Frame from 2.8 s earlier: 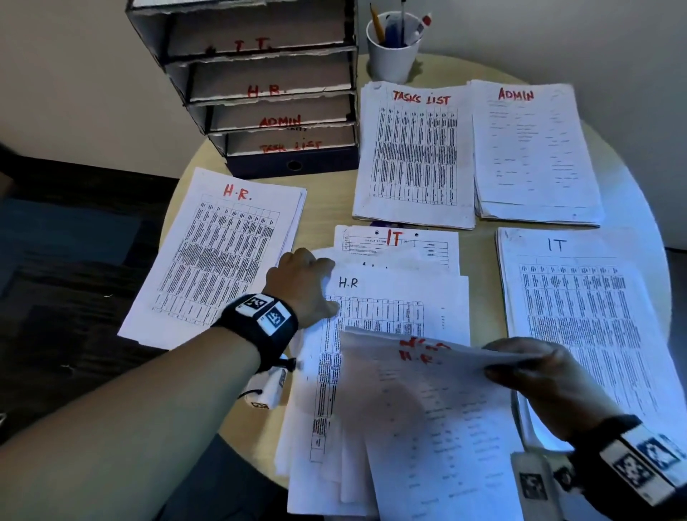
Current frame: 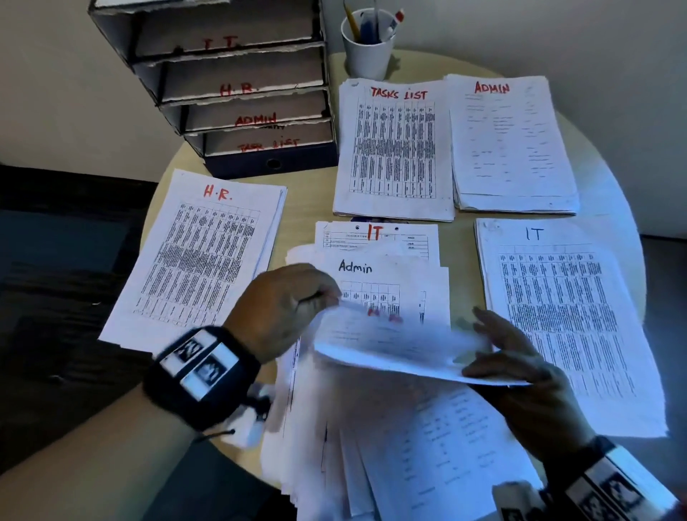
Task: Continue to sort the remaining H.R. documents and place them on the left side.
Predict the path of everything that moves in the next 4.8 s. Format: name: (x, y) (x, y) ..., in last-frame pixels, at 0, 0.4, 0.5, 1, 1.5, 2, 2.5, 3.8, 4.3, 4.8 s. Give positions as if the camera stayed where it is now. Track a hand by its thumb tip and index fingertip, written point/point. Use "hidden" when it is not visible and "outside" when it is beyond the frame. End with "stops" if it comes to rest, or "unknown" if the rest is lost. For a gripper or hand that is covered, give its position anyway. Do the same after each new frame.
bunch of H.R. sheets: hidden hidden (401, 370) (378, 333) (391, 297) (378, 199) (353, 307) (381, 304) (299, 274) (201, 265)

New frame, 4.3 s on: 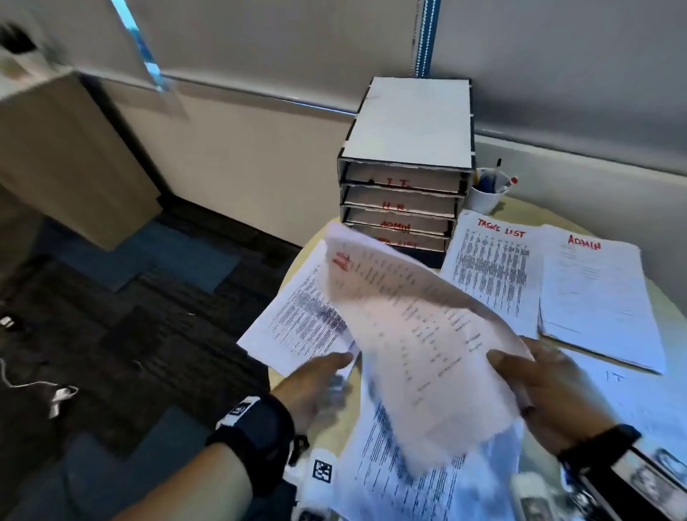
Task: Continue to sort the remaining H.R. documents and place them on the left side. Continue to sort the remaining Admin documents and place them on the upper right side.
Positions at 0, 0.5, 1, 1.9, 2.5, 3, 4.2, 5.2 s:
bunch of H.R. sheets: (424, 344) (330, 315) (328, 324) (323, 316) stops
bunch of Admin sheets: (413, 473) (413, 473) (413, 473) (435, 444) (478, 421) (440, 489) (480, 497) (483, 497)
left hand: (356, 354)/(343, 364) (297, 325)/(299, 312) (291, 314)/(289, 302) (404, 424)/(398, 390) (407, 443)/(409, 439) (405, 382)/(390, 355) (419, 377)/(400, 358) (417, 375)/(413, 372)
right hand: (486, 363)/(476, 353) (415, 430)/(420, 396) (422, 454)/(429, 432) (468, 490)/(453, 440) (514, 434)/(532, 426) (505, 487)/(499, 464) (544, 494)/(550, 497) (539, 472)/(545, 471)

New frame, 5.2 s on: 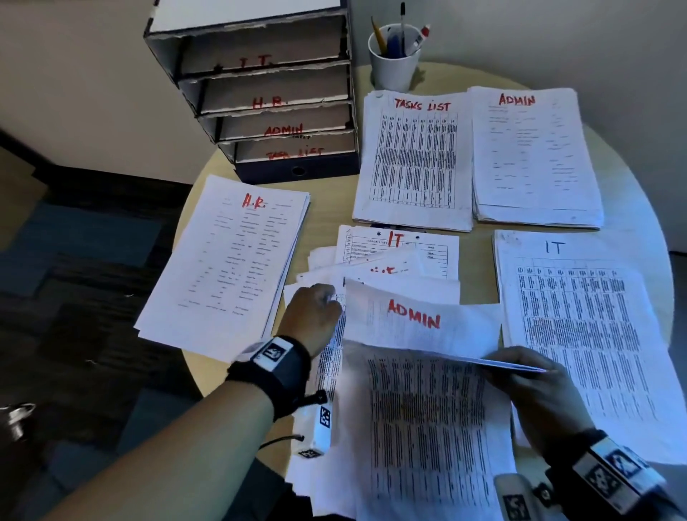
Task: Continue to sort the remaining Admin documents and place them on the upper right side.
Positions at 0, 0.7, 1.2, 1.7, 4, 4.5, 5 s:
bunch of I.T. sheets: hidden hidden hidden hidden hidden (383, 351) (369, 317)
left hand: (341, 306)/(340, 302) (355, 340)/(358, 340) (355, 310)/(334, 311) (351, 324)/(347, 318) (327, 314)/(329, 318) (324, 310)/(324, 310) (305, 299)/(310, 294)
right hand: (478, 372)/(485, 369) (488, 391)/(485, 341) (491, 386)/(483, 357) (486, 398)/(484, 372) unknown

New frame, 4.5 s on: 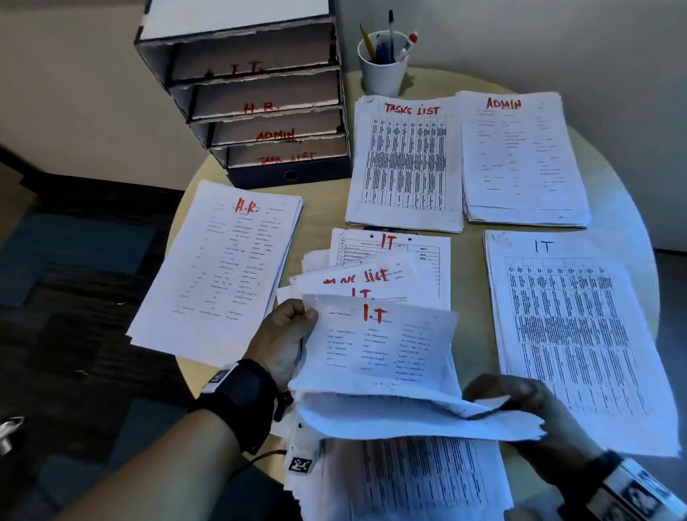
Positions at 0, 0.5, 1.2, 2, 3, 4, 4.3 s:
bunch of Admin sheets: (417, 406) (419, 411) (412, 330) (406, 289) (386, 277) (409, 273) (389, 293)
bunch of I.T. sheets: (376, 349) (362, 316) outside stops
left hand: (318, 312)/(319, 312) (299, 302)/(304, 296) (363, 342)/(361, 319) (224, 245)/(185, 194) (343, 279)/(332, 233) (324, 282)/(330, 275) (330, 292)/(336, 289)

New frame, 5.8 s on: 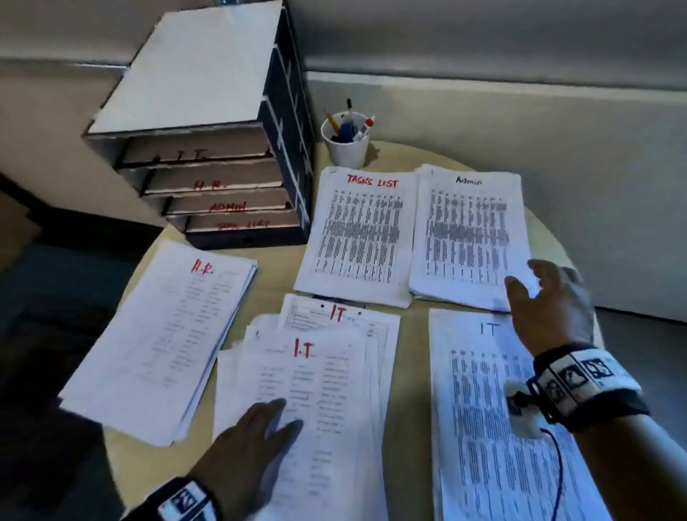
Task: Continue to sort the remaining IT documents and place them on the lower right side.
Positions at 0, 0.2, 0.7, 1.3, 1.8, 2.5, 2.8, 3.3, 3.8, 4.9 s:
bunch of I.T. sheets: (301, 424) (301, 424) (284, 438) outside outside (291, 495) (281, 499) outside outside (289, 399)
left hand: (278, 472)/(303, 414) (276, 479)/(297, 415) (262, 363)/(265, 330) (242, 405)/(263, 376) (259, 373)/(268, 366) (256, 372)/(245, 380) (254, 377)/(245, 385) (239, 394)/(252, 373) (237, 396)/(241, 405) (234, 396)/(252, 368)
right hand: (511, 275)/(528, 263) (358, 480)/(355, 447) outside (358, 479)/(354, 474) (370, 510)/(364, 503) (360, 434)/(354, 432) (348, 457)/(336, 444) (351, 513)/(349, 505) (362, 470)/(381, 449) (342, 461)/(337, 436)

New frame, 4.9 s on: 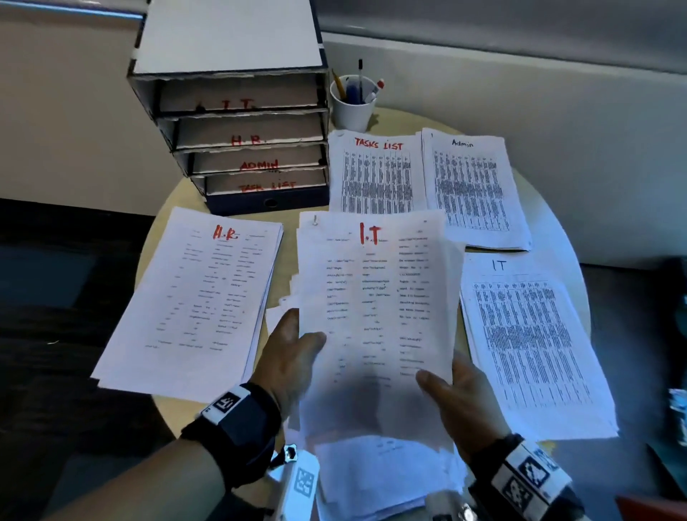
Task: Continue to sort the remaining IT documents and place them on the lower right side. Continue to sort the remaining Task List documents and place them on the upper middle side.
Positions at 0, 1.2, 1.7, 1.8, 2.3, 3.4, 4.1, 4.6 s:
bunch of I.T. sheets: (376, 328) (412, 343) (392, 325) (395, 327) (541, 329) (535, 335) stops
sheet with red Tasks List heading: (381, 467) (381, 467) (381, 467) (381, 467) (409, 393) (403, 425) (409, 443) (416, 434)
left hand: (323, 334)/(328, 310) (299, 312)/(297, 304) (308, 327)/(311, 305) (308, 329)/(305, 310) (329, 327)/(329, 320) (341, 339)/(346, 341) (316, 323)/(309, 303) (310, 321)/(302, 304)
right hand: (422, 374)/(417, 354) (488, 359)/(490, 354) (478, 360)/(481, 348) (474, 364)/(479, 343) (573, 393)/(569, 381) (439, 361)/(451, 332) (452, 390)/(450, 383) (452, 386)/(454, 382)

